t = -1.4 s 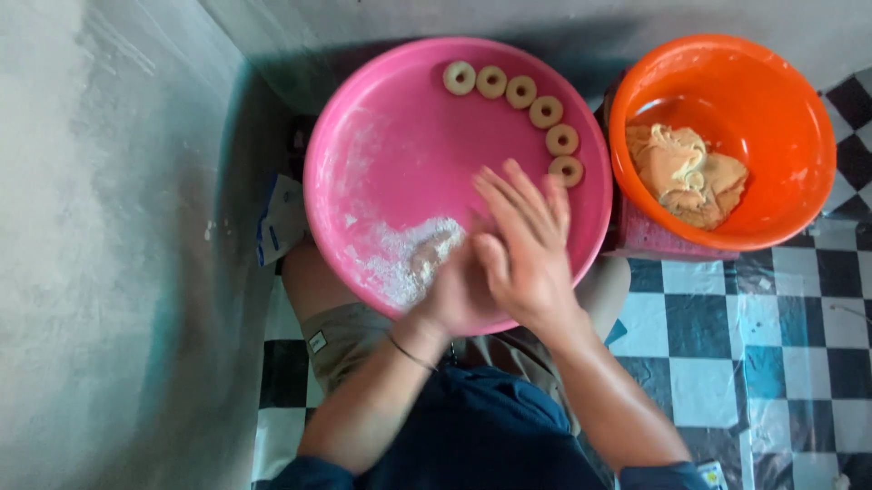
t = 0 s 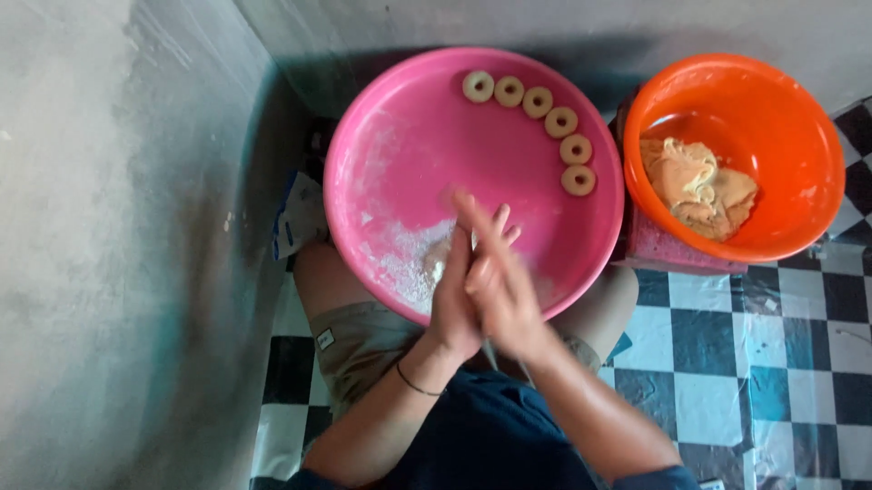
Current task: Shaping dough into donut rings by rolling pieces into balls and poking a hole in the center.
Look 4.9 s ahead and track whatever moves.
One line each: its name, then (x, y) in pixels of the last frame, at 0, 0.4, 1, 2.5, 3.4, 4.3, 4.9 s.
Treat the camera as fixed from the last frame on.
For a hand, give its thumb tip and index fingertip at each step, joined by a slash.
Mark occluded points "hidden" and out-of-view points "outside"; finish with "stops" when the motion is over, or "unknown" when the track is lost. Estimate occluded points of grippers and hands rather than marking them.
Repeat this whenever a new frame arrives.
small piece of dough: hidden (465, 281) (440, 239) (490, 262) (488, 251) (509, 236) (493, 249)
left hand: (455, 231)/(461, 196) (449, 231)/(443, 183) (440, 233)/(459, 240) (494, 262)/(490, 235) (480, 255)/(480, 241) (485, 246)/(475, 208) (471, 256)/(471, 247)
right hand: (473, 261)/(464, 188) (462, 284)/(484, 215) (652, 242)/(661, 208) (507, 266)/(509, 234) (516, 258)/(510, 232) (517, 236)/(521, 211) (518, 257)/(517, 237)

